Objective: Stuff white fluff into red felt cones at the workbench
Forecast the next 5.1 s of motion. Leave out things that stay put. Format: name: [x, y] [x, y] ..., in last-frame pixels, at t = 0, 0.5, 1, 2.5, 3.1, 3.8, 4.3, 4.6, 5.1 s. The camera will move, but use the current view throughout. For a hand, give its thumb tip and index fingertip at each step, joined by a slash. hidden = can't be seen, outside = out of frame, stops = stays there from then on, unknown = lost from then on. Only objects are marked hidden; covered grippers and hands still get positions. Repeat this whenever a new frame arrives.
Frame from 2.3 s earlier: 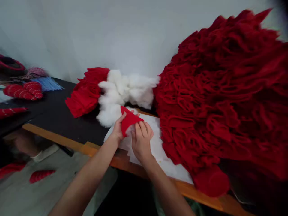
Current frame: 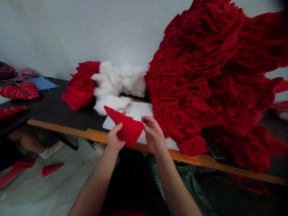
red felt cone: [127, 127] [132, 133] [133, 135] [123, 129] [124, 126] [126, 121] [133, 123] [134, 119] [133, 119]
left hand: [122, 121]/[125, 113] [128, 130]/[129, 117] [131, 133]/[133, 120] [118, 123]/[124, 117] [127, 132]/[123, 116] [122, 121]/[130, 121] [133, 126]/[131, 119] [134, 129]/[129, 122] [132, 128]/[129, 122]
right hand: [145, 127]/[146, 119] [135, 132]/[140, 123] [137, 130]/[134, 127] [137, 129]/[139, 122] [133, 136]/[133, 128] [135, 136]/[129, 131] [144, 124]/[141, 120] [140, 127]/[140, 119] [140, 128]/[141, 118]

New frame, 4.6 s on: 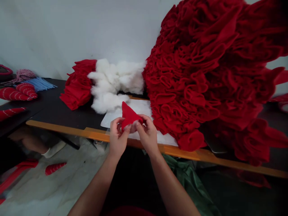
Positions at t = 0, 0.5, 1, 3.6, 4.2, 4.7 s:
clump of white fluff: [109, 102] [109, 102] [109, 102] [109, 102] [118, 100] [120, 101]
left hand: [130, 126]/[125, 119] [128, 125]/[125, 120] [127, 125]/[121, 119] [104, 115]/[104, 111] [74, 105]/[74, 102] [71, 103]/[72, 103]
right hand: [136, 123]/[136, 116] [136, 124]/[137, 115] [134, 127]/[139, 114] [138, 154]/[133, 149] [112, 111]/[108, 112] [120, 110]/[117, 111]

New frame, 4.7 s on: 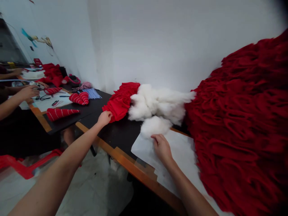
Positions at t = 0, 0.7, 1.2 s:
red felt cone: [113, 111] [139, 140] [139, 140]
clump of white fluff: [155, 127] [162, 132] [167, 130]
left hand: [111, 115]/[112, 116] [153, 145]/[156, 137] [163, 146]/[167, 141]
right hand: [155, 139]/[150, 138] [170, 141]/[167, 139] [165, 145]/[166, 143]

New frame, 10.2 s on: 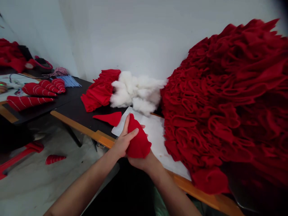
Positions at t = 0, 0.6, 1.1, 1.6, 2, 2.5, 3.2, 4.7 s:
red felt cone: [137, 139] [135, 140] [134, 143] [136, 136] [142, 129] [139, 131] [138, 133] [132, 133]
left hand: [137, 127]/[128, 116] [138, 132]/[135, 116] [137, 134]/[139, 121] [134, 129]/[134, 120] [139, 143]/[132, 123] [130, 140]/[130, 133] [133, 141]/[132, 132] [125, 126]/[132, 127]
right hand: [125, 145]/[124, 134] [124, 155]/[120, 142] [125, 157]/[121, 144] [140, 144]/[139, 137] [145, 139]/[146, 131] [145, 143]/[144, 135] [141, 143]/[145, 132] unknown

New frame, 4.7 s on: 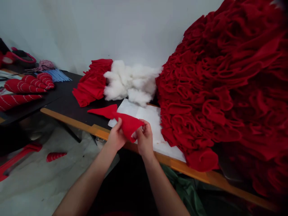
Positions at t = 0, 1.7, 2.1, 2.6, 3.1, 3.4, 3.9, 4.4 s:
red felt cone: [129, 125] [137, 105] [138, 109] [137, 114] [135, 116] [136, 117] [133, 123] [134, 125]
small tuft of white fluff: hidden [169, 98] [140, 111] [137, 118] hidden hidden hidden hidden
left hand: [121, 118]/[128, 119] [135, 99]/[137, 99] [138, 102]/[141, 103] [135, 119]/[130, 114] [132, 124]/[130, 120] [132, 127]/[128, 115] [136, 125]/[129, 115] [139, 129]/[132, 115]

